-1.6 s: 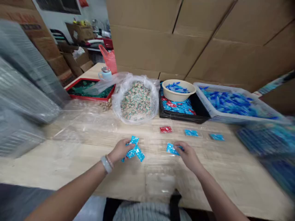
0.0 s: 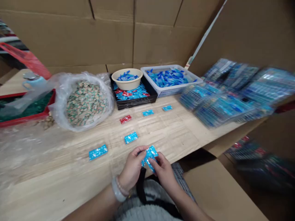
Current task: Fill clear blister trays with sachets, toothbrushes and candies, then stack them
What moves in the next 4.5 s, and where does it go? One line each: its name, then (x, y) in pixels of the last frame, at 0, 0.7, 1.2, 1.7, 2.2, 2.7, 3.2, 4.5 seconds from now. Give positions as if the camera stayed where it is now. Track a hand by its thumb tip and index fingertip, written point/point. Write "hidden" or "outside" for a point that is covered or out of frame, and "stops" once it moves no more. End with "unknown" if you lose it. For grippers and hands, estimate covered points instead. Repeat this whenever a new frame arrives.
blue sachet: (146, 162) (135, 164) (135, 164) (135, 164) (135, 164) (135, 164) (135, 164) hidden
blue sachet: (150, 163) (167, 152) (162, 152) (162, 152) (162, 152) (162, 152) (162, 152) hidden
blue sachet: (152, 152) (152, 129) (154, 128) (154, 128) (154, 128) (154, 128) (154, 128) hidden
blue sachet: hidden hidden hidden hidden (180, 121) (175, 119) stops
blue sachet: hidden hidden hidden hidden (197, 135) (192, 137) (191, 135) hidden
left hand: (148, 152)/(149, 149) (176, 172)/(176, 158) (137, 95)/(138, 92) (132, 88)/(132, 90) (180, 117)/(182, 116) (182, 130)/(182, 123) (134, 181)/(138, 160) (136, 95)/(139, 93)
right hand: (149, 159)/(150, 159) (157, 131)/(156, 129) (144, 93)/(143, 92) (147, 87)/(146, 88) (200, 130)/(197, 127) (189, 148)/(188, 141) (163, 125)/(161, 121) unknown

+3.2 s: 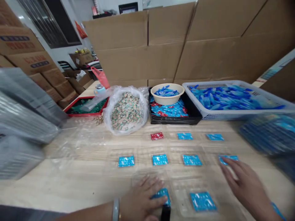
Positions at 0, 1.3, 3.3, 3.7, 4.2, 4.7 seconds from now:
bunch of blue pen parts: hidden hidden (211, 87) (176, 75) hidden hidden
left hand: outside/(168, 196) (176, 113)/(180, 111) (210, 91)/(210, 88) (181, 78)/(175, 72) (214, 95)/(213, 87) (199, 87)/(199, 85)

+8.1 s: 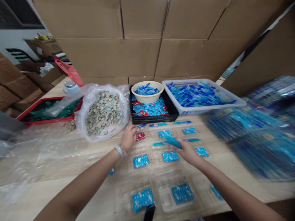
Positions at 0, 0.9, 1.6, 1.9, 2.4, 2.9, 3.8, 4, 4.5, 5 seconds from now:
blue and teal pen: (172, 141) (175, 173) (172, 170) stops
blue and teal pen: hidden hidden (232, 167) (224, 168) (207, 167) stops
blue and teal pen: hidden hidden hidden hidden hidden hidden (198, 81) (180, 85) (99, 151) (107, 157)
blue and teal pen: hidden hidden hidden hidden hidden hidden (205, 83) (189, 85) (135, 138) (141, 183)
left hand: (139, 135)/(142, 130) (127, 155)/(130, 151) (137, 167)/(139, 154) outside/(187, 200) (163, 200)/(176, 182) (136, 199)/(142, 174) (159, 154)/(163, 141) (157, 137)/(157, 127) (95, 153)/(99, 146) (105, 169)/(108, 156)
right hand: (169, 146)/(169, 146) (179, 177)/(175, 173) (231, 174)/(227, 167) (220, 174)/(212, 169) (197, 116)/(194, 110) (183, 98)/(183, 104) (196, 81)/(195, 85) (181, 89)/(179, 89) (130, 143)/(133, 149) (139, 191)/(134, 185)

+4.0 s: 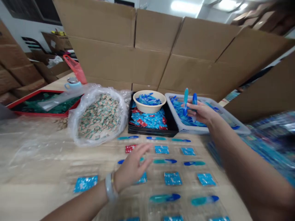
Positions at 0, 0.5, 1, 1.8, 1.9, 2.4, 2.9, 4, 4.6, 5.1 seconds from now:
blue and teal pen: (186, 101) (87, 157) (94, 165) (86, 166) stops
blue and teal pen: (195, 103) (128, 151) (126, 205) (116, 202) (116, 202) (116, 202) (116, 202) (116, 202) hidden hidden
left hand: (152, 157)/(154, 144) (79, 161)/(87, 152) (88, 181)/(94, 166) outside outside outside outside (79, 129)/(81, 133) (92, 124)/(94, 120) unknown
right hand: (186, 105)/(184, 105) (120, 159)/(123, 166) (120, 219)/(116, 210) outside/(232, 217) outside/(227, 217) (176, 198)/(182, 173) (90, 165)/(96, 150) (108, 177)/(117, 190) (104, 127)/(104, 127) (110, 115)/(116, 110)

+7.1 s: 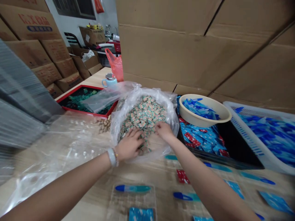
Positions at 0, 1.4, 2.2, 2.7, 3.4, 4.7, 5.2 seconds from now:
left hand: (143, 150)/(148, 141) (152, 132)/(152, 133) (151, 136)/(154, 132) (153, 139)/(154, 136) (152, 142)/(153, 139) (151, 148)/(152, 143) (152, 142)/(153, 140)
right hand: (153, 128)/(151, 129) (158, 139)/(157, 134) (162, 135)/(160, 131) (157, 137)/(154, 137) (155, 142)/(153, 141) (157, 143)/(153, 143) (157, 142)/(153, 140)

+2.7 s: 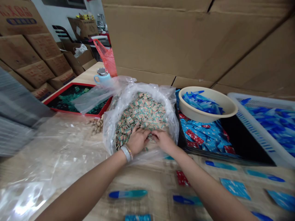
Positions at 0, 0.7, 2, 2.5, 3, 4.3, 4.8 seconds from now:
small beige and green packets: hidden (149, 139) (150, 142) (151, 140) (152, 141) (162, 133) (156, 135)
left hand: (150, 139)/(152, 135) (149, 142)/(150, 139) (148, 149)/(149, 144) (149, 142)/(150, 139) (151, 143)/(150, 141) (151, 135)/(154, 135) (153, 134)/(153, 133)
right hand: (154, 137)/(151, 137) (153, 142)/(150, 141) (154, 143)/(150, 143) (155, 142)/(150, 140) (157, 144)/(153, 140) (160, 133)/(161, 133) (156, 137)/(157, 136)

